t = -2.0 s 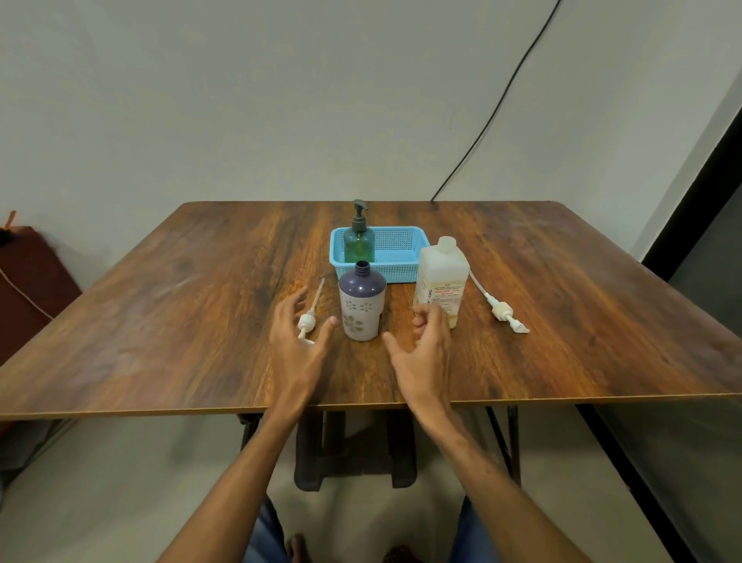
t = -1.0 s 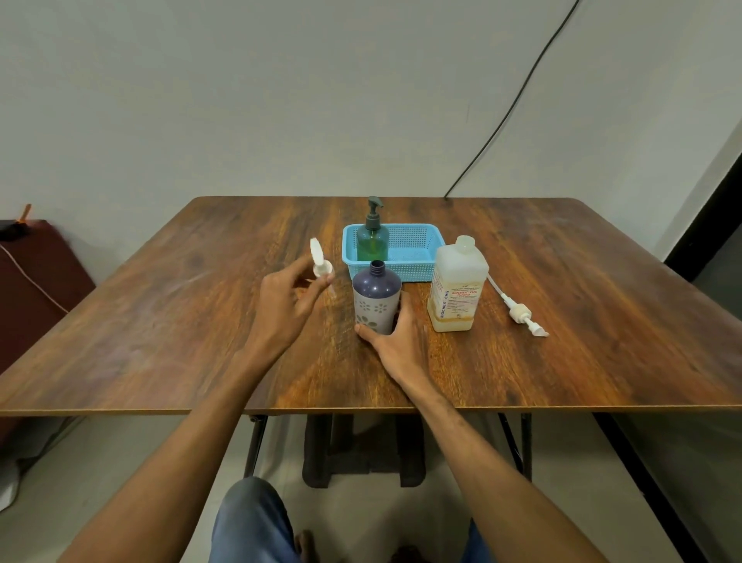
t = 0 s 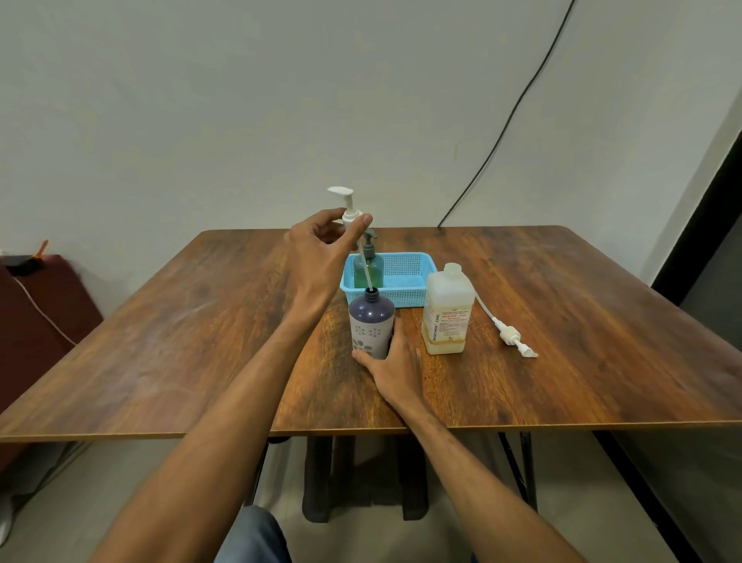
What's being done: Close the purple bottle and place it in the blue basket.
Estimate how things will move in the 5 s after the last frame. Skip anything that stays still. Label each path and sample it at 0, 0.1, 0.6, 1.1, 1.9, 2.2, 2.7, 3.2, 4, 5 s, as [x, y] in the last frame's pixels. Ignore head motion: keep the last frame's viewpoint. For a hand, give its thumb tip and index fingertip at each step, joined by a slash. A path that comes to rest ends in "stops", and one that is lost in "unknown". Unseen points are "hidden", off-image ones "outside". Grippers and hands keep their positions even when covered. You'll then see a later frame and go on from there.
purple bottle with floral label: [371, 326] [372, 326] [373, 326] [373, 327] [375, 328] [377, 326] [377, 326] [377, 327] [374, 326] [404, 246]
short white pump cap: [351, 216] [359, 234] [371, 275] [372, 286] [372, 286] [373, 283] [372, 284] [372, 286] [369, 284] [404, 200]
left hand: [368, 218]/[359, 218] [373, 234]/[362, 234] [382, 280]/[374, 277] [359, 289]/[359, 279] [366, 293]/[367, 281] [376, 290]/[367, 283] [378, 293]/[367, 281] [383, 294]/[370, 282] [380, 296]/[370, 280] [425, 237]/[396, 206]
right hand: [352, 351]/[381, 320] [352, 351]/[383, 319] [350, 349]/[382, 316] [350, 350]/[383, 316] [347, 349]/[382, 315] [349, 349]/[381, 315] [350, 348]/[383, 313] [350, 348]/[383, 311] [351, 354]/[382, 318] [471, 252]/[471, 236]

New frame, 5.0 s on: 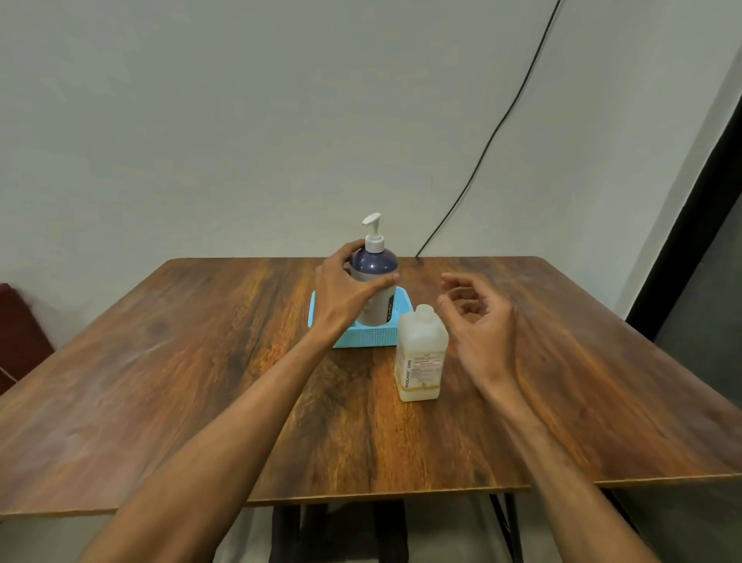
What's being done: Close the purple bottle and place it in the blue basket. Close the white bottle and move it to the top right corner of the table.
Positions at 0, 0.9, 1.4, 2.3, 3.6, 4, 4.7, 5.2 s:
purple bottle with floral label: [373, 286] [387, 302] [385, 301] [384, 289] [382, 274] stops
short white pump cap: [374, 237] [384, 280] [384, 286] [384, 261] [383, 248] stops
blue plastic basket: [363, 323] [363, 323] [363, 323] [361, 290] stops
green pump bottle: [338, 300] [338, 300] [338, 300] [341, 288] [342, 275] stops
white rectangular bottle: [421, 355] [421, 355] [421, 355] [421, 355] [421, 355] [421, 355] [418, 352] [360, 322]
long white pump cap: [486, 377] [486, 377] [486, 377] [486, 377] [486, 377] [486, 377] [482, 368] [459, 295]
left hand: [395, 277]/[366, 243] [403, 301]/[385, 275] [369, 317]/[363, 297] [315, 288]/[319, 283] [363, 337]/[362, 311] [410, 373]/[385, 322] [429, 366]/[397, 311] [365, 338]/[343, 290]
right hand: [442, 297]/[442, 279] [412, 299]/[415, 288] [400, 308]/[405, 297] [407, 299]/[402, 288] [454, 334]/[456, 320] [484, 366]/[491, 345] [476, 374]/[482, 358] [453, 297]/[454, 290]

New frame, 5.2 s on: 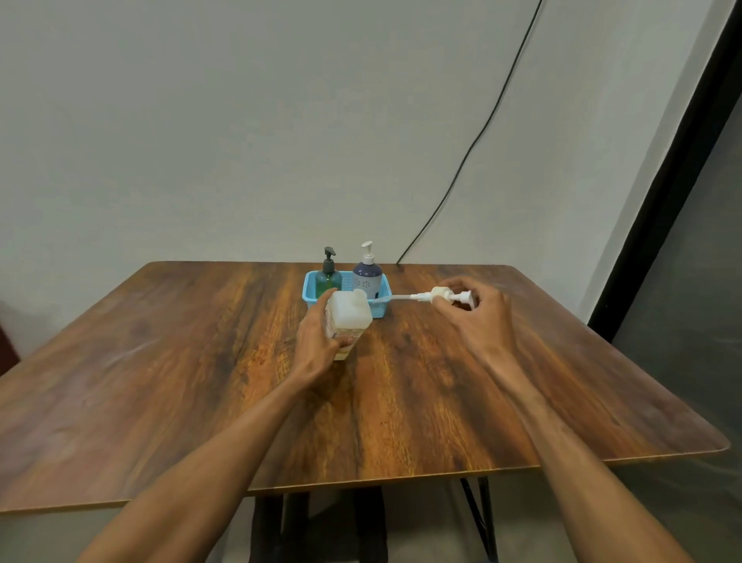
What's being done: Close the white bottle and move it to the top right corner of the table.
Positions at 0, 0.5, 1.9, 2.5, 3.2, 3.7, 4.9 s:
white rectangular bottle: [347, 323] [317, 322] [315, 333] [317, 338] stops
long white pump cap: [441, 295] [385, 279] [326, 291] stops
left hand: [352, 337]/[331, 292] [325, 337]/[303, 294] [326, 342]/[296, 300] [326, 347]/[291, 307] stops
right hand: [435, 297]/[436, 291] [379, 282]/[384, 278] [310, 308]/[321, 290] [300, 314]/[322, 290] [297, 310]/[325, 296] [304, 306]/[318, 288] [310, 309]/[320, 289]

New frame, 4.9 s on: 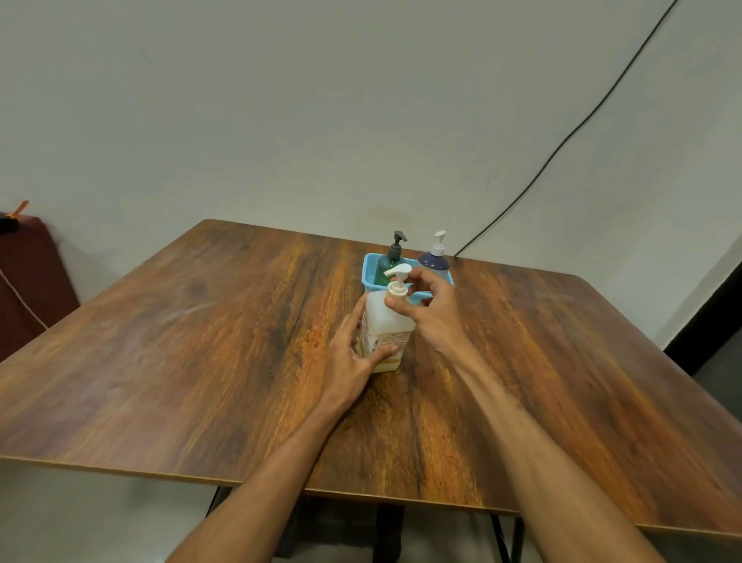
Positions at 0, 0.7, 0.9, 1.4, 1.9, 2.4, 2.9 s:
white rectangular bottle: [387, 330] [387, 329] [401, 328] [448, 240] [559, 205] [593, 242] [582, 260]
long white pump cap: [398, 284] [394, 279] [410, 281] [453, 201] [564, 175] [593, 224] [583, 246]
left hand: [398, 342]/[363, 294] [399, 341]/[368, 293] [410, 340]/[384, 289] [453, 244]/[426, 213] [556, 217]/[545, 184] [592, 254]/[578, 229] [576, 273]/[569, 251]
right hand: [384, 299]/[397, 278] [381, 317]/[410, 274] [400, 343]/[412, 300] [451, 248]/[457, 223] [562, 210]/[563, 191] [599, 252]/[597, 226] [587, 265]/[589, 242]

